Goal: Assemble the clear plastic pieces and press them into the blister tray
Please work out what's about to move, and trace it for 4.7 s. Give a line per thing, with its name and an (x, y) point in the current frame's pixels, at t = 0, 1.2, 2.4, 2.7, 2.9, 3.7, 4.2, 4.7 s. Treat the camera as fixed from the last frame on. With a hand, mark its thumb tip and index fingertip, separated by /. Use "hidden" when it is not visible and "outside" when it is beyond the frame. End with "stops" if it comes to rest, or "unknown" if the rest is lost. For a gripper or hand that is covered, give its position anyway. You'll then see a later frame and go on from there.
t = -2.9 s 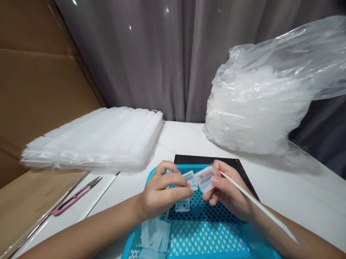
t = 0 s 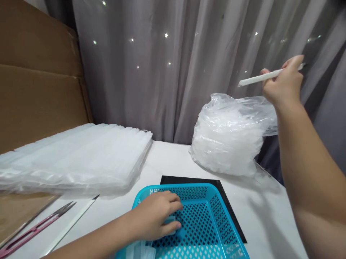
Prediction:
white craft knife: hidden (201, 255) (233, 209) (231, 216) (222, 222) (223, 223) (217, 224) (230, 223)
clear plastic piece: hidden (176, 204) (185, 195) (182, 190) (179, 193) (182, 204) (187, 210) (182, 212)
clear plastic piece: hidden (184, 243) (201, 201) (199, 196) (195, 198) (199, 215) (197, 220) (200, 223)
clear plastic piece: hidden hidden (210, 193) (211, 192) (211, 200) (206, 199) (207, 206) (205, 209)
left hand: (177, 226)/(181, 215) (175, 213)/(184, 196) (184, 206)/(189, 192) (184, 201)/(182, 197) (185, 202)/(181, 197) (184, 213)/(189, 209) (187, 221)/(192, 215) (185, 228)/(191, 223)

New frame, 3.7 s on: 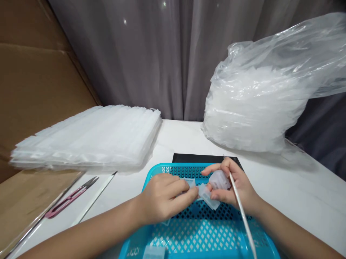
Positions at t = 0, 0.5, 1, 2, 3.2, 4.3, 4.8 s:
white craft knife: (241, 209) (234, 211) (251, 212) (256, 188) (242, 187) (253, 230) (285, 124)
clear plastic piece: (189, 185) (195, 191) (190, 194) (187, 194) (201, 207) (196, 208) hidden
clear plastic piece: (210, 197) (207, 203) (212, 208) (209, 204) (215, 232) (212, 230) hidden
clear plastic piece: (219, 181) (220, 189) (217, 192) (225, 190) (222, 208) hidden hidden
left hand: (192, 194)/(198, 191) (196, 203)/(202, 197) (193, 212)/(201, 206) (193, 211)/(199, 206) (201, 217)/(192, 227) (197, 214)/(183, 226) (194, 203)/(200, 182)
right hand: (211, 201)/(227, 180) (210, 205)/(230, 194) (217, 192)/(222, 188) (231, 165)/(210, 170) (204, 188)/(211, 194) (215, 212)/(200, 214) unknown

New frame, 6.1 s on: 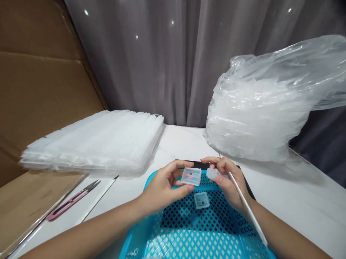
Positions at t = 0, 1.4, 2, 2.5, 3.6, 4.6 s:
white craft knife: (243, 199) (224, 202) (230, 214) (228, 202) (242, 215) (225, 218)
clear plastic piece: (212, 173) (211, 177) (205, 174) (206, 173) (211, 187) (202, 189)
clear plastic piece: (191, 176) (191, 178) (189, 179) (190, 182) (190, 186) (201, 191)
left hand: (195, 188)/(192, 168) (194, 192)/(184, 163) (193, 190)/(183, 168) (194, 193)/(186, 171) (194, 200)/(186, 170) (191, 198)/(180, 202)
right hand: (213, 176)/(221, 180) (208, 182)/(223, 186) (207, 185)/(219, 186) (207, 182)/(221, 177) (215, 200)/(222, 182) (202, 217)/(218, 192)

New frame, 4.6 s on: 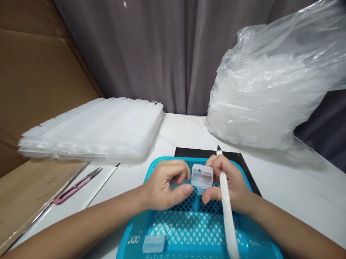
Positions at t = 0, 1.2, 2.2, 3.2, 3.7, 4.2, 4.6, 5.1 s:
white craft knife: (226, 203) (233, 169) (235, 199) (202, 202) outside (317, 94) (215, 206) (236, 204)
clear plastic piece: (201, 178) (188, 185) (187, 184) (184, 170) outside hidden hidden hidden
clear plastic piece: (202, 190) (202, 190) (202, 190) (202, 190) (202, 190) (202, 190) (197, 188) (210, 169)
clear plastic piece: (154, 244) (154, 244) (154, 244) hidden hidden hidden (183, 183) (186, 172)
left hand: (191, 185)/(179, 189) (186, 174)/(179, 173) (187, 174)/(181, 169) (193, 168)/(188, 167) (181, 225)/(197, 198) outside (179, 188)/(193, 178) (190, 181)/(187, 161)
right hand: (202, 202)/(219, 178) (200, 167)/(204, 172) (196, 177)/(198, 182) (189, 188)/(188, 183) (321, 45)/outside (279, 70)/(279, 77) (210, 187)/(206, 193) (217, 180)/(222, 188)

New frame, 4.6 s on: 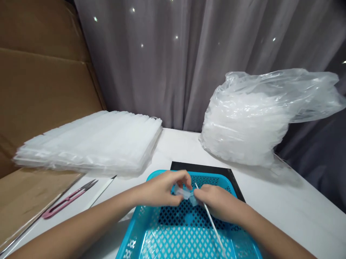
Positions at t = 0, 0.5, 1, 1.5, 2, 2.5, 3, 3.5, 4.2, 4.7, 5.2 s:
white craft knife: (210, 218) (227, 211) (230, 215) (246, 205) (242, 186) (241, 188) (242, 190) (242, 191) (247, 213) (252, 193) (241, 215)
clear plastic piece: (194, 199) (206, 179) (206, 187) (224, 207) (227, 204) (222, 207) (221, 209) (220, 209) (218, 194) (218, 185) (207, 191)
clear plastic piece: (183, 192) (188, 181) (191, 186) (193, 187) (201, 194) (202, 196) (203, 201) (203, 200) (202, 200) (203, 203) (195, 192)
left hand: (178, 199)/(191, 189) (188, 191)/(188, 171) (189, 197)/(187, 170) (192, 200)/(189, 174) (196, 206)/(199, 194) (192, 204)/(204, 200) (194, 207)/(205, 206) (194, 207)/(204, 204) (194, 207)/(204, 201) (198, 212)/(199, 211) (193, 199)/(201, 185)
right hand: (205, 199)/(201, 206) (212, 191)/(215, 196) (211, 199)/(220, 207) (223, 190)/(221, 192) (215, 184)/(214, 185) (209, 185)/(215, 193) (206, 188)/(211, 195) (206, 188)/(211, 196) (207, 189)/(208, 194) (227, 163)/(217, 165) (206, 199)/(222, 190)

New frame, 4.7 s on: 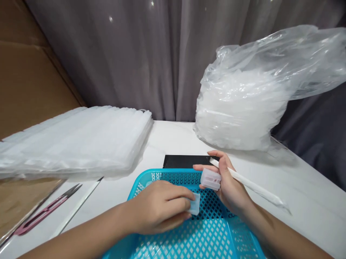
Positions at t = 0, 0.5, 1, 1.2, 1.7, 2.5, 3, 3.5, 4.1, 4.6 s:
white craft knife: (249, 184) (238, 212) (241, 211) (226, 219) (225, 231) (230, 232) (230, 180) (230, 177) (241, 191) (261, 197)
clear plastic piece: (211, 180) (198, 189) (198, 180) (197, 179) (199, 187) (196, 201) (198, 206) (197, 203) (196, 201) (196, 208)
clear plastic piece: (194, 204) (183, 194) (182, 187) (184, 185) (186, 193) (189, 199) (195, 204) (195, 201) (194, 199) (194, 207)
left hand: (189, 213)/(191, 211) (183, 198)/(192, 183) (181, 192)/(188, 178) (183, 197)/(194, 192) (185, 209)/(194, 206) (191, 216)/(190, 207) (190, 202)/(186, 204) (188, 202)/(186, 205) (189, 203)/(186, 204) (192, 217)/(186, 212)
right hand: (220, 155)/(209, 156) (198, 197)/(215, 185) (207, 189)/(225, 190) (205, 190)/(210, 202) (218, 216)/(206, 223) (206, 229)/(195, 221) (213, 170)/(206, 187) (202, 176)/(213, 189) (200, 183)/(202, 195) (217, 170)/(221, 180)

